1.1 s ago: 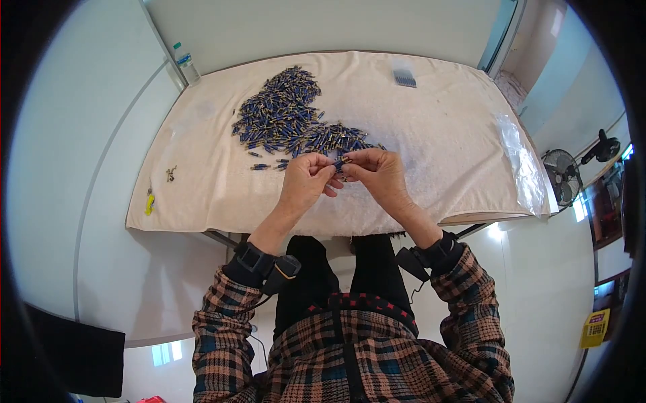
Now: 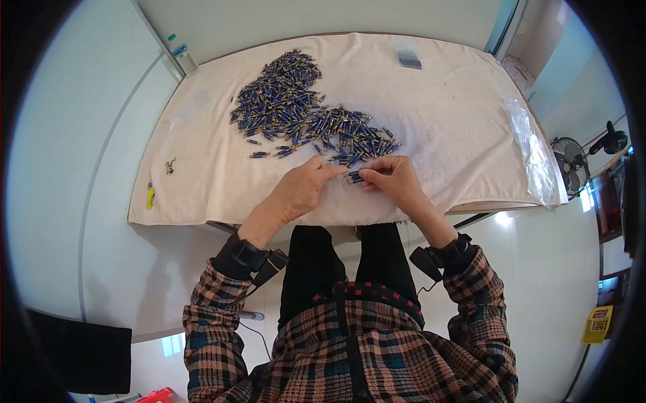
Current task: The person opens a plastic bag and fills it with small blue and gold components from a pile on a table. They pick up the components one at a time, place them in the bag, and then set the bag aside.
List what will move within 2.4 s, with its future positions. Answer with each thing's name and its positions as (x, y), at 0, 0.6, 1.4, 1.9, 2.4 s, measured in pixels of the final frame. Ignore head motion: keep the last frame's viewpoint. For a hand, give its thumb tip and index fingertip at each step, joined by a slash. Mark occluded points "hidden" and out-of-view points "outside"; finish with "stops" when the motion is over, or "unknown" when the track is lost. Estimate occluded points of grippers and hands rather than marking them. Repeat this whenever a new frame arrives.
small clear plastic bag: (329, 189) (326, 188) (322, 187) (310, 180) (303, 177)
bunch of blue and gold components: (355, 176) (343, 181) (328, 183) (322, 178) (315, 174)
left hand: (321, 181)/(340, 171) (321, 182)/(332, 168) (324, 176)/(332, 163) (323, 209)/(323, 200) (321, 211)/(322, 205)
right hand: (362, 171)/(361, 171) (347, 174)/(346, 177) (342, 188)/(339, 181) (341, 186)/(340, 178) (334, 179)/(333, 170)

